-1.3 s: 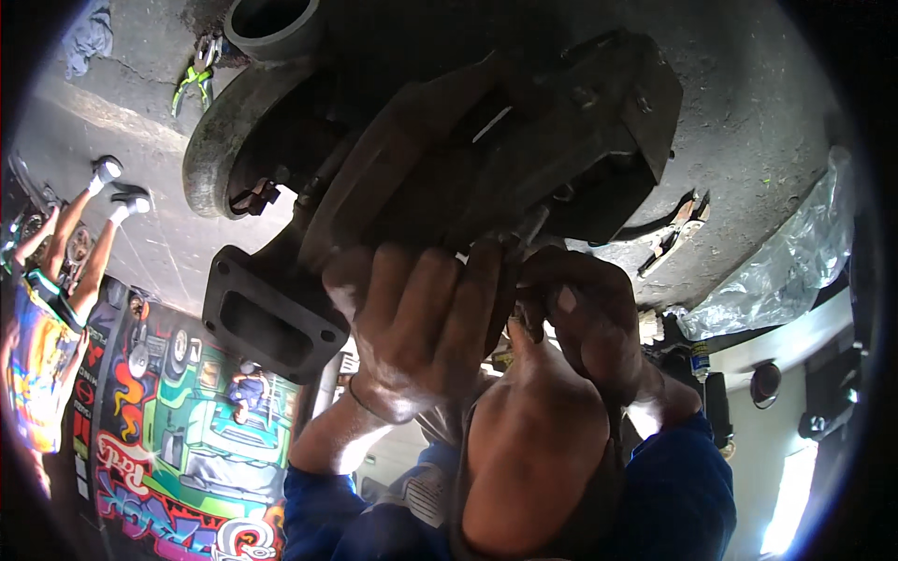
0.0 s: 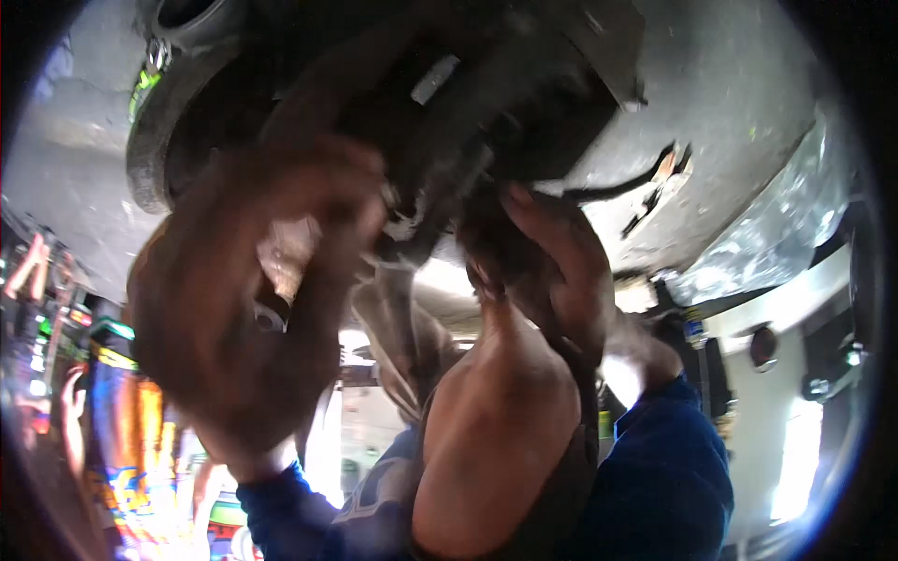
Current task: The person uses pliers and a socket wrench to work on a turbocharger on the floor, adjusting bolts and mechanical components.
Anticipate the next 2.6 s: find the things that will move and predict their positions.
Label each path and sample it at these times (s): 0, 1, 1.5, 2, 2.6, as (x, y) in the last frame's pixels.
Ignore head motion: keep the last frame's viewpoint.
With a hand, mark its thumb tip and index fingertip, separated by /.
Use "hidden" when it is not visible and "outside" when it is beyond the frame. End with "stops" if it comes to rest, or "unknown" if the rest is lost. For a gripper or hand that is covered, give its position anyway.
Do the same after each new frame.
rusty metal turbocharger: (386, 133) (342, 255) (340, 252) (349, 260) (280, 252)
left hand: (336, 225)/(328, 175) (298, 179)/(312, 115) (310, 189)/(322, 130) (360, 220)/(356, 175) (394, 222)/(366, 190)
right hand: (481, 215)/(450, 209) (393, 212)/(370, 200) (375, 213)/(356, 183) (400, 220)/(376, 197) (424, 184)/(378, 183)

